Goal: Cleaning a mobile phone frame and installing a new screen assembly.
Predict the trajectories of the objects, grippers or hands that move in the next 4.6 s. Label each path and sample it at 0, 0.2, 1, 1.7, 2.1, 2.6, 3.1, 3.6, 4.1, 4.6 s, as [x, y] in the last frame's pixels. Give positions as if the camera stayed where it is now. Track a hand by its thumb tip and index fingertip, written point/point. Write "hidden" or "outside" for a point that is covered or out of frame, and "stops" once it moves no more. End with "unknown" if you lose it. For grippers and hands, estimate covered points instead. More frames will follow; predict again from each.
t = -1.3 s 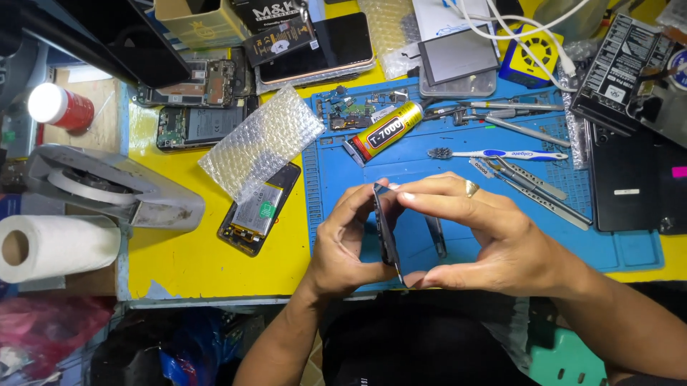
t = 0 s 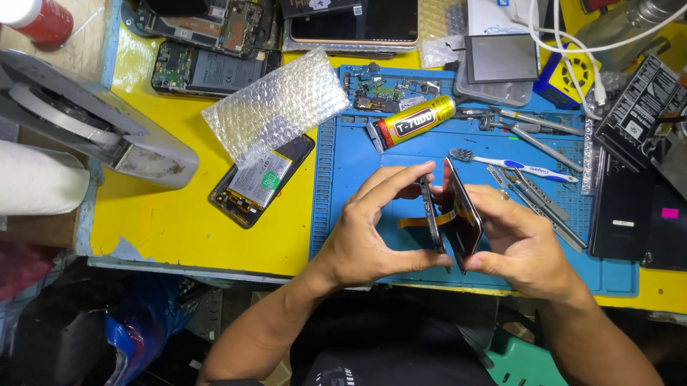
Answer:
phone frame: [432, 217] [433, 214] [389, 217] [419, 204] [419, 204] [419, 204] [419, 204] [419, 204] [392, 217] [455, 213]
red-backed screen assembly: [464, 214] [469, 212] [488, 230] [459, 256] [461, 260] [461, 261] [455, 266] [483, 260] [553, 231] [480, 209]
small green tape tab: hidden [458, 209] [471, 205] [418, 237] [417, 239] [418, 228] [419, 215] [370, 169] [326, 128] [326, 128]
left hand: [446, 258]/[431, 166] [447, 261]/[431, 164] [409, 251]/[437, 204] [434, 257]/[417, 249] [443, 255]/[421, 257] [449, 225]/[438, 230] [435, 210]/[427, 201] [376, 131]/[370, 133] [419, 259]/[436, 195] [436, 261]/[438, 165]
right hand: [469, 267]/[463, 195] [477, 260]/[465, 182] [508, 230]/[469, 214] [454, 258]/[428, 257] [451, 260]/[425, 255] [452, 262]/[427, 260] [452, 272]/[433, 277] [523, 261]/[458, 268] [564, 274]/[531, 207] [490, 271]/[504, 162]

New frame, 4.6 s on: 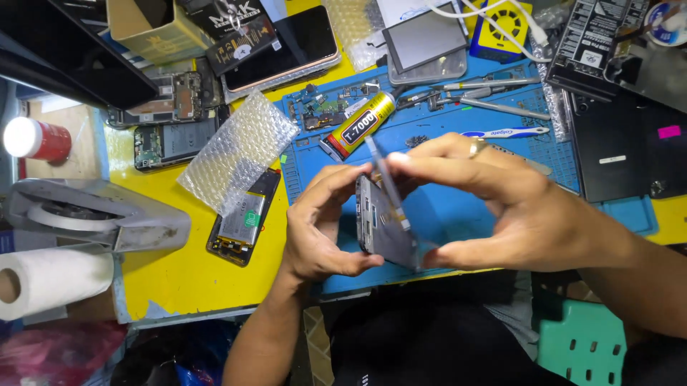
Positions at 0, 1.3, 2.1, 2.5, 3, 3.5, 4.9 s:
phone frame: [370, 218] [382, 235] [380, 238] [399, 234] [399, 208] [399, 210] [372, 244]
red-backed screen assembly: [395, 206] [404, 234] [414, 232] [414, 231] [406, 220] [405, 221] [372, 255]
left hand: [382, 261]/[365, 170] [409, 274]/[384, 192] [408, 282]/[382, 197] [395, 283]/[375, 209] [379, 256]/[376, 222] [373, 259]/[371, 228] [329, 284]/[328, 259]
right hand: [428, 261]/[398, 159] [425, 268]/[407, 219] [426, 267]/[403, 222] [419, 257]/[399, 227] [412, 243]/[380, 235] [407, 244]/[376, 239] [435, 241]/[417, 208]

